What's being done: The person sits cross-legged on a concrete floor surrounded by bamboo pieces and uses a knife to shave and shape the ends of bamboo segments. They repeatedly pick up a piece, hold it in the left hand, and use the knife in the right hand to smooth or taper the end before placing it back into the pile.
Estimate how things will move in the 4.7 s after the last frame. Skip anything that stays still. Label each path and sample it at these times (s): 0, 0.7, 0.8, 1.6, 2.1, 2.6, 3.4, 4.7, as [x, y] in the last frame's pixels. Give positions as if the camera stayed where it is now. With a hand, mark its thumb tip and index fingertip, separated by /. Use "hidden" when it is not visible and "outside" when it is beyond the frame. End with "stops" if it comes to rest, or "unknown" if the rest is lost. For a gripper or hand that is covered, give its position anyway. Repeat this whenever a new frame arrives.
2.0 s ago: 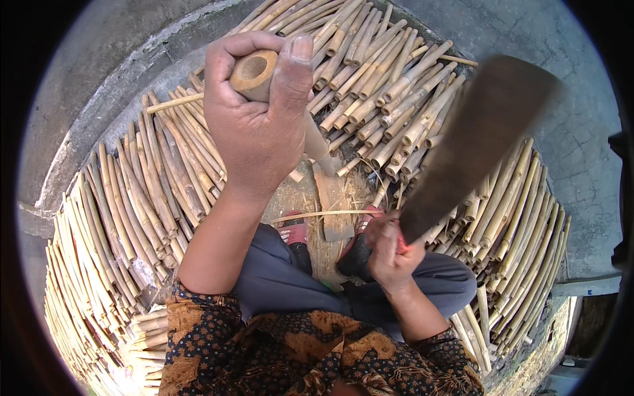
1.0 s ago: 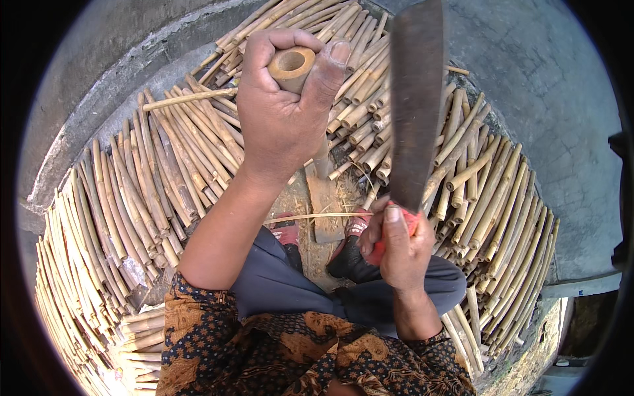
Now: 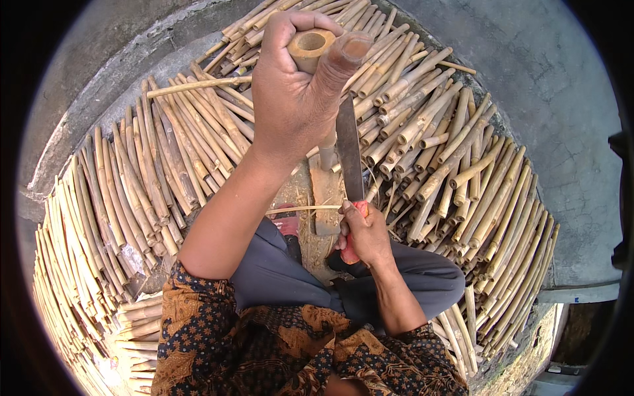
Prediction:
machete with red handle: [351, 168] [370, 148] [428, 129] [350, 175] [342, 157] [330, 148] [327, 195] [323, 201]
thick tan bamboo segment: [321, 114] [295, 102] [295, 97] [291, 108] [294, 112] [291, 121] [292, 93] hidden
left hand: [359, 61]/[335, 34] [207, 30]/[256, 45] [206, 27]/[257, 43] [193, 41]/[252, 58] [188, 32]/[240, 56] [173, 15]/[215, 51] [284, 56]/[265, 46] [161, 221]/[156, 225]
right hand: [345, 205]/[341, 218] [359, 210]/[355, 213] [366, 210]/[366, 205] [345, 211]/[346, 220] [334, 206]/[334, 212] [324, 200]/[328, 206] [326, 223]/[331, 225] [322, 228]/[325, 229]

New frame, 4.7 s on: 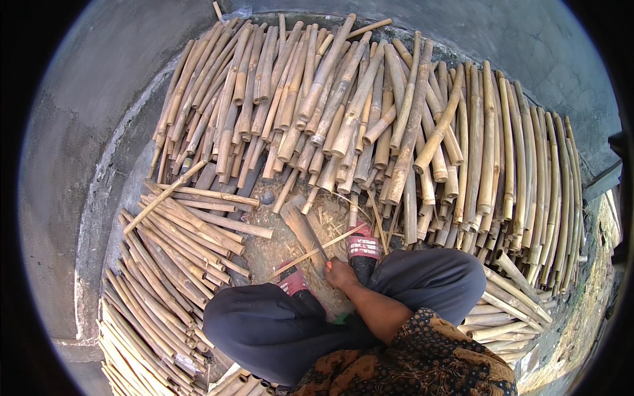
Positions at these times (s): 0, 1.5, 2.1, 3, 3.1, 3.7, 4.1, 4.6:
left hand: [186, 329]/[186, 332] [182, 301]/[177, 306] [176, 289]/[170, 293] [292, 129]/[275, 120] [301, 133]/[280, 124] [299, 112]/[300, 121] [312, 110]/[314, 124] [312, 125]/[298, 125]
right hand: [327, 267]/[332, 265] [323, 268]/[328, 264] [320, 273]/[326, 264] [321, 278]/[331, 268] stops

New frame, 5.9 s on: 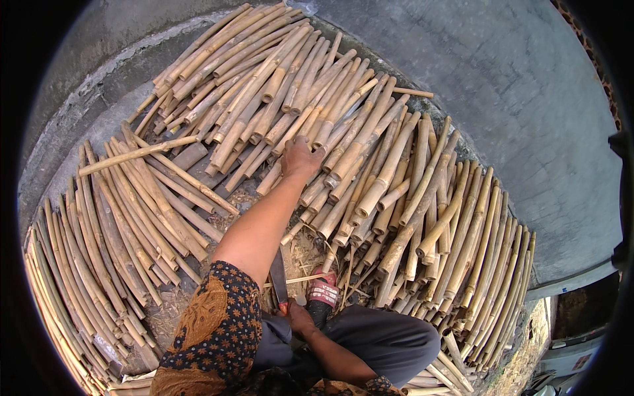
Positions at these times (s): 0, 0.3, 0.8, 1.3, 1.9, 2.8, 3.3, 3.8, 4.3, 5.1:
machete with red handle: [279, 280] [279, 280] [277, 279] [274, 276] [272, 275] [290, 291] [277, 282] [277, 263] [272, 253] [283, 264]
tan bamboo segment with grey band: [339, 104] [338, 101] [344, 101] [336, 109] [323, 157] [201, 152] [174, 233] [171, 225] [168, 228] [177, 234]
left hand: [321, 150]/[303, 142] [316, 146]/[308, 144] [324, 149]/[307, 139] [289, 136]/[300, 156] [305, 169]/[304, 189] [227, 134]/[219, 128] [57, 153]/[73, 154] [65, 140]/[72, 152] [62, 143]/[71, 156] [61, 146]/[74, 170]
right hand: [277, 313]/[287, 304] [279, 313]/[288, 304] [279, 313]/[287, 305] [272, 311]/[285, 303] [273, 311]/[285, 301] [282, 295]/[283, 304] [279, 304]/[283, 298] [279, 292]/[284, 294] stops

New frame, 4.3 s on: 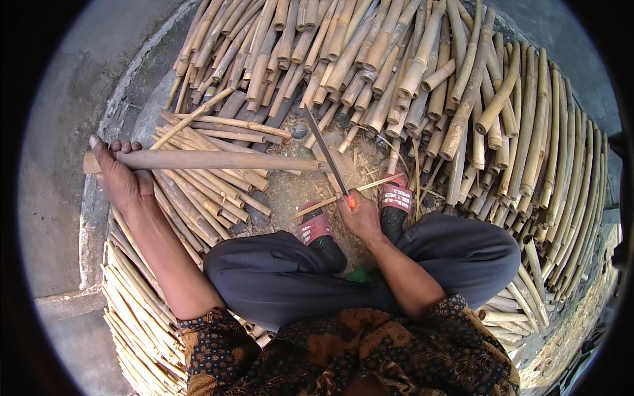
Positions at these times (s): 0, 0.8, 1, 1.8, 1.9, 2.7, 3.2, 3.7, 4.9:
machete with red handle: [330, 163] [346, 174] [330, 187] [339, 178] [349, 182] [350, 185] [351, 183] [353, 181] [350, 187]
tan bamboo segment with grey band: [208, 160] [216, 162] [220, 160] [216, 142] [224, 131] [116, 218] hidden hidden hidden
left hand: [96, 140]/[108, 146] [95, 142]/[112, 151] [96, 140]/[114, 148] [136, 117]/[147, 100] [186, 108]/[187, 93] [134, 229]/[141, 233] [211, 391]/outside [220, 392]/outside [188, 357]/[182, 362]
right hand: [341, 200]/[348, 203] [347, 203]/[353, 205] [341, 208]/[347, 207] [350, 208]/[357, 206] [356, 209]/[362, 207] [357, 212]/[363, 211] stops

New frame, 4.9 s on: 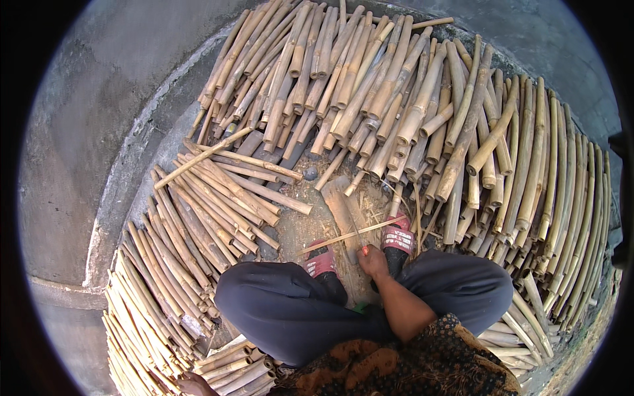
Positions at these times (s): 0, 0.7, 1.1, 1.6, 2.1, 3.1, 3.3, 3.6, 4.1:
long tan bamboo segment: hidden hidden hidden hidden [299, 129] [291, 149] [292, 174] [280, 196] [281, 202]
long pale yellow bamboo stick: [359, 77] [359, 77] [354, 74] [338, 57] [345, 76] stops
brown hollow bamboo segment: hidden [353, 67] [353, 67] [335, 47] [347, 59] stops
left hand: [182, 370]/[175, 374] [324, 142]/[313, 136] [331, 140]/[323, 131] [295, 91]/[289, 85] [290, 107]/[283, 103] [259, 202]/[258, 194] [248, 240]/[254, 237] [224, 282]/[234, 284] [260, 275]/[263, 276]

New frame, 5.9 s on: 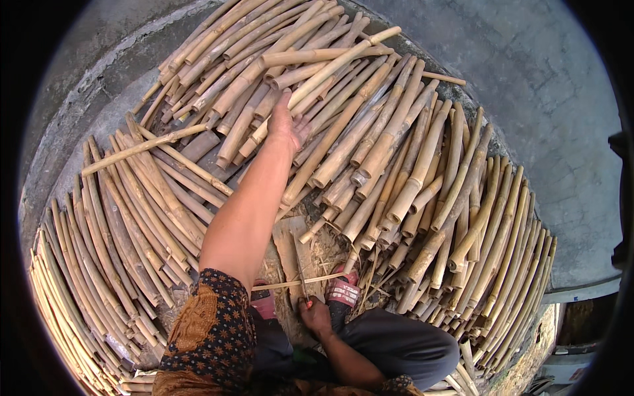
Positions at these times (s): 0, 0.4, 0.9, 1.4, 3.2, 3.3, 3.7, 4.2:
machete with red handle: [301, 272] [300, 271] [301, 270] [300, 270] [306, 271] [306, 268] [301, 271] [367, 220]
long pale yellow bamboo stick: [317, 79] [289, 57] [223, 140] stops
brown hollow bamboo segment: [322, 55] [321, 25] [316, 98] stops
greenish-grey bamboo segment: [342, 99] [342, 99] [328, 113] [338, 105] [178, 321] [177, 322] [174, 338] [182, 357]
left hand: [296, 95]/[294, 113] [253, 72]/[249, 75] [300, 150]/[294, 152] [312, 143]/[298, 134] [57, 166]/[86, 160] [57, 168]/[85, 162] [56, 171]/[85, 164] [51, 179]/[83, 169]
right hand: [301, 300]/[307, 302] [301, 301]/[308, 302] [301, 299]/[308, 302] [301, 300]/[307, 301] [309, 296]/[314, 306] [311, 297]/[316, 306] [312, 294]/[318, 296] [335, 293]/[331, 293]

